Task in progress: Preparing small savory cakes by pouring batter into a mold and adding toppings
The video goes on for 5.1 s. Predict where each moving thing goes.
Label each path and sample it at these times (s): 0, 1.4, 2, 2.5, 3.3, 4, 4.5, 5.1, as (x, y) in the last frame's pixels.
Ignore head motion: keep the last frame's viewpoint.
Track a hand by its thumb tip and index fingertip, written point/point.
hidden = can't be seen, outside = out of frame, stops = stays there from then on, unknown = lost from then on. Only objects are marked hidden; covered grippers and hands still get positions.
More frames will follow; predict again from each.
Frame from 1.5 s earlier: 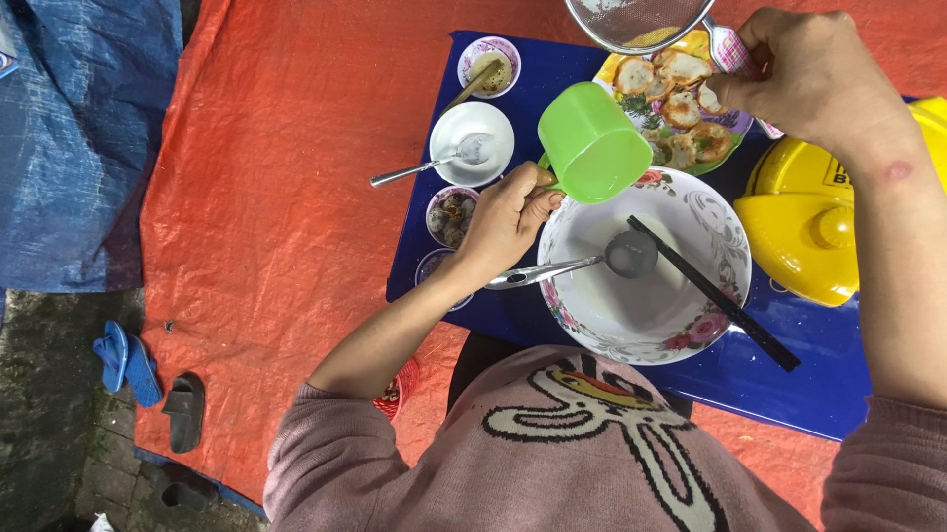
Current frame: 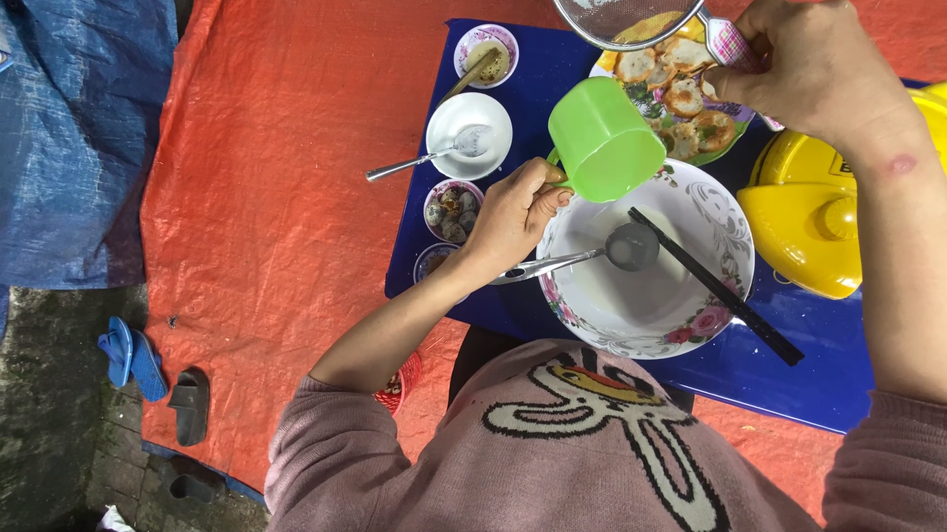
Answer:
green plastic cup: (604, 139) (610, 141) (587, 95) (556, 51) (542, 47) stops
mesh strainer with pink handle: (636, 13) (635, 20) (650, 13) (629, 7) (545, 15) (531, 19) (530, 19) (539, 22)
left hand: (565, 192)/(557, 187) (569, 195)/(561, 188) (554, 145)/(553, 158) (550, 96)/(554, 103) (551, 92)/(558, 95) (556, 105)/(541, 94) (535, 141)/(529, 127) (697, 184)/(735, 122)
right hand: (723, 87)/(750, 82) (716, 90)/(762, 86) (732, 77)/(774, 65) (728, 72)/(757, 66) (625, 93)/(638, 73) (609, 100)/(614, 66) (600, 103)/(610, 63) (734, 22)/(595, 45)

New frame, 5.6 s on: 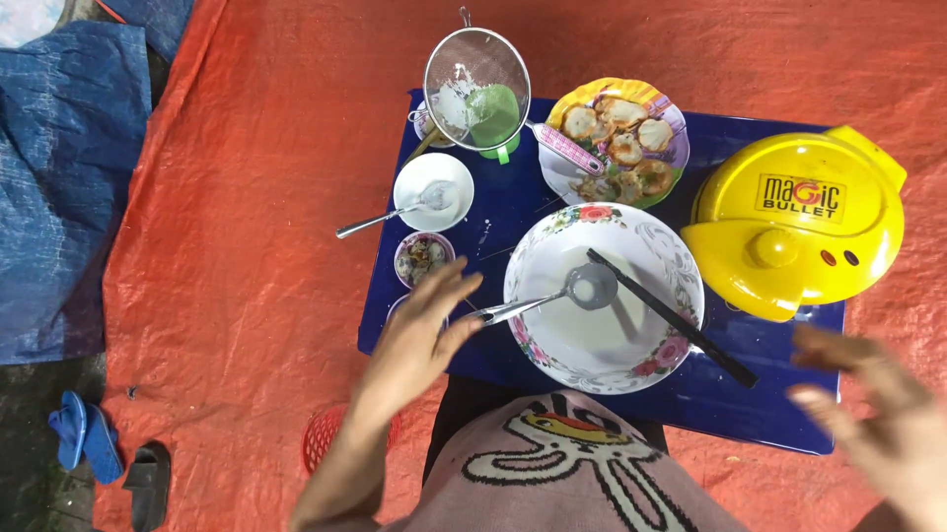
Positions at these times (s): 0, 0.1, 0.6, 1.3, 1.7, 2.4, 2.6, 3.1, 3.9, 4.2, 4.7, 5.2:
metal ladle: (555, 297) (555, 297) (552, 301) (561, 289) (571, 293) (544, 292) (582, 269) (527, 280) (537, 272) (598, 281) (550, 331) (528, 277)
pair of black chopsticks: (672, 316) (672, 316) (668, 325) (652, 273) (627, 267) (689, 312) (651, 314) (679, 314) (698, 305) (663, 319) (667, 284) (696, 308)
left hand: (477, 322)/(479, 274) (479, 335)/(476, 290) (486, 333)/(483, 298) (540, 304)/(534, 278) (555, 309)/(565, 303) (532, 278)/(538, 281) (567, 287)/(574, 282) (518, 281)/(522, 280) (520, 283)/(528, 277) (576, 300)/(594, 294) (534, 322)/(535, 328) (508, 291)/(518, 280)
right hand: (796, 400)/(804, 333) (759, 417)/(778, 356) (706, 394)/(714, 357) (700, 287)/(705, 286) (667, 249)/(656, 266) (753, 306)/(751, 333) (700, 313)/(692, 331) (730, 319)/(720, 339) (768, 309)/(743, 328) (730, 320)/(705, 339) (726, 285)/(704, 302) (758, 312)/(734, 331)

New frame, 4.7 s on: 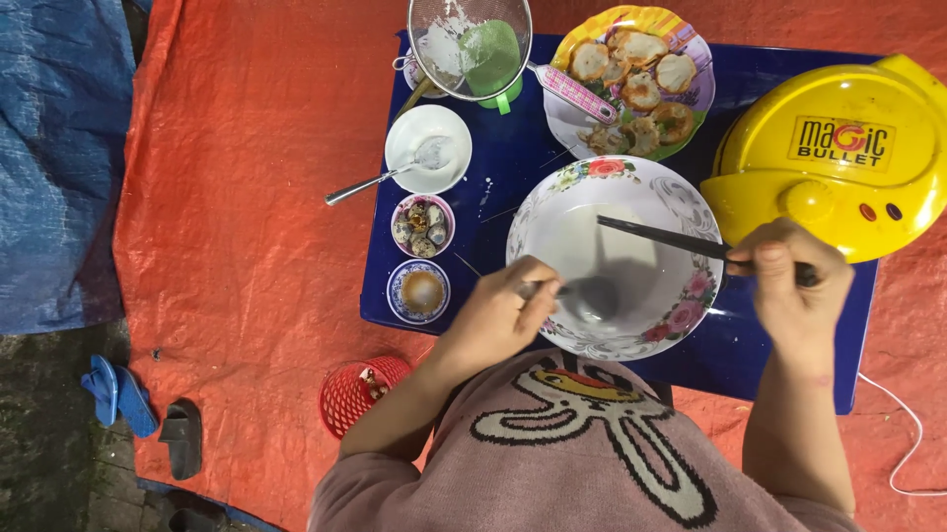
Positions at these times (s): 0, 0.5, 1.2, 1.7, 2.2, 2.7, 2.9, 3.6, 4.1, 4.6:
metal ladle: (565, 294) (541, 237) (538, 242) (559, 230) (552, 259) (579, 232) (584, 241) (545, 274) (403, 175) (419, 171)
pair of black chopsticks: (704, 247) (736, 272) (742, 291) (742, 276) (795, 309) (744, 291) (740, 288) (732, 285) stops
left hand: (548, 286)/(549, 291) (519, 253)/(530, 240) (522, 253)/(529, 243) (542, 239)/(550, 230) (541, 274)/(552, 268) (530, 338)/(535, 324) (528, 360)/(534, 347) (489, 296)/(504, 288) (386, 217)/(388, 198) (438, 216)/(446, 200)
right hand: (767, 241)/(737, 259) (802, 271)/(770, 290) (809, 284)/(782, 309) (799, 276)/(771, 297) (906, 315)/(846, 330) (826, 290)/(782, 304) (821, 289)/(777, 301) (806, 284)/(770, 302) stops

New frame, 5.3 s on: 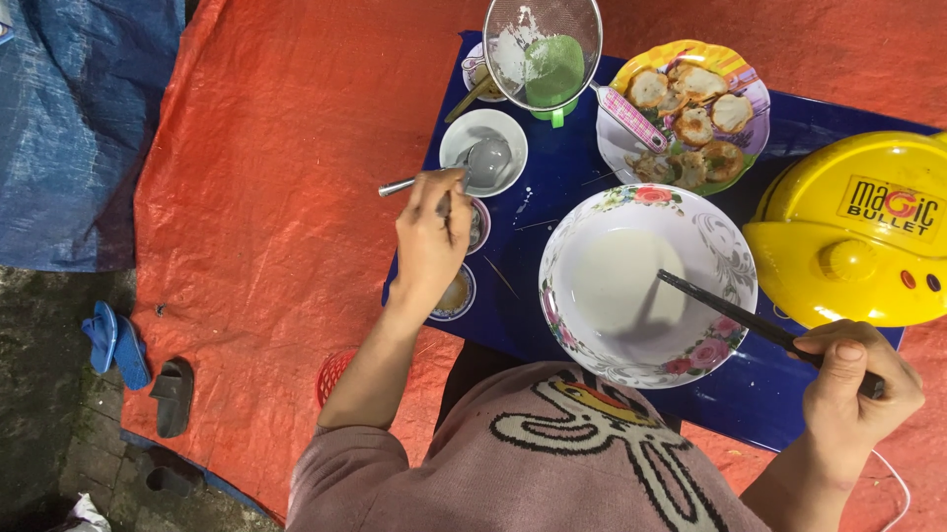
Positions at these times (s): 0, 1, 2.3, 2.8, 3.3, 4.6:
metal ladle: (471, 173) (488, 161) (607, 247) (626, 240) (630, 261) (625, 246)
pair of black chopsticks: (767, 330) (760, 329) (784, 341) (774, 325) (721, 316) (772, 335)
left hand: (456, 189)/(462, 176) (493, 161)/(492, 156) (572, 288)/(573, 276) (612, 289)/(631, 283) (638, 298)/(648, 301) (602, 298)/(628, 293)
right hand: (849, 336)/(803, 346) (834, 335)/(793, 347) (863, 349)/(819, 360) (879, 373)/(832, 363) (750, 334)/(745, 347) (836, 362)/(812, 367)

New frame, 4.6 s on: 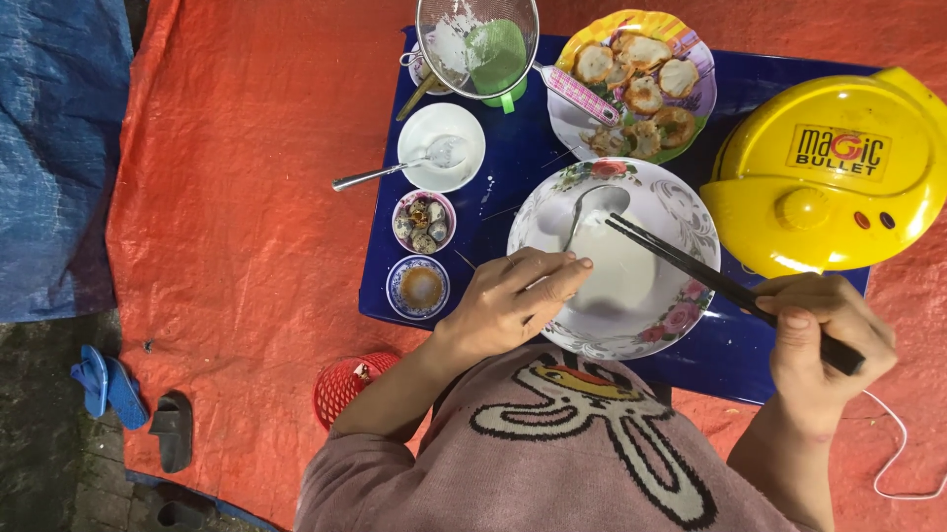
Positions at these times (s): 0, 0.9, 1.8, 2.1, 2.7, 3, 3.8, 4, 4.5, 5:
pair of black chopsticks: (731, 290) (709, 289) (708, 281) (699, 279) (713, 293) (716, 287) (725, 282) (715, 278) (743, 295) (746, 301)
left hand: (563, 275)/(584, 266) (578, 290)/(591, 285) (572, 286)/(587, 281) (572, 284)/(584, 278) (562, 282)/(573, 274) (557, 278)/(568, 270) (554, 278)/(565, 269) (559, 283)/(569, 274) (569, 285)/(587, 275) (582, 287)/(593, 279)
right hand: (791, 308)/(773, 316) (753, 323)/(742, 319) (745, 307)/(749, 305) (739, 299)/(731, 305) (762, 303)/(741, 315) (740, 323)/(741, 307) (757, 299)/(761, 311) (746, 294)/(750, 307) (784, 287)/(776, 312) (786, 280)/(774, 306)

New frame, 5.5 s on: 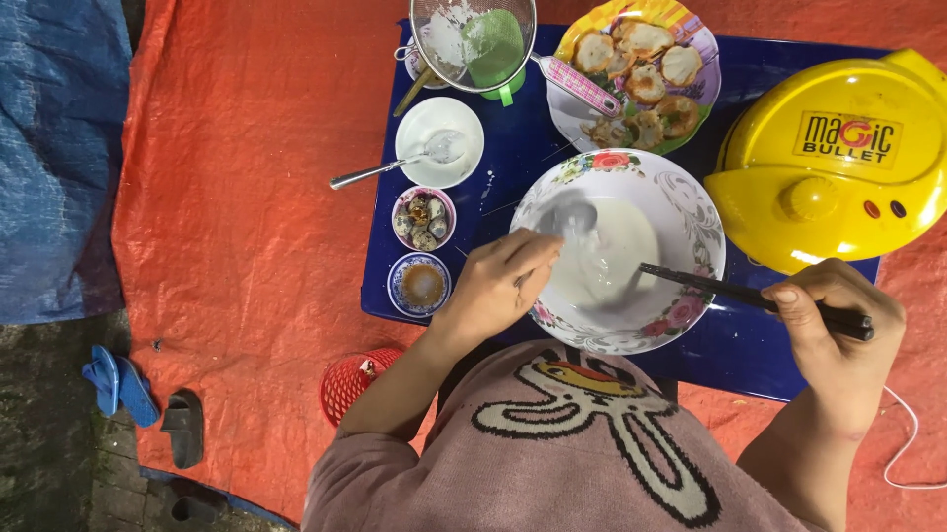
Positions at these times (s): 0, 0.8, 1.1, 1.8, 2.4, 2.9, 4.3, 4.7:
metal ladle: (559, 231) (584, 239) (576, 232) (591, 247) (572, 224) (566, 253) (556, 247) (566, 282)
pair of black chopsticks: (752, 297) (745, 307) (751, 291) (735, 297) (739, 294) (724, 290) (749, 292) (692, 232)
left hand: (548, 255)/(558, 243) (557, 275)/(574, 268) (564, 285)/(565, 283) (581, 310)/(568, 304) (564, 289)/(555, 284) (549, 281)/(548, 283) (552, 249)/(549, 250) (560, 294)/(555, 295)
right hand: (777, 281)/(773, 298) (770, 297)/(764, 317) (773, 282)/(769, 299) (759, 280)/(749, 303) (770, 282)/(760, 299) (755, 283)/(743, 295) (796, 280)/(775, 287) (726, 226)/(714, 233)

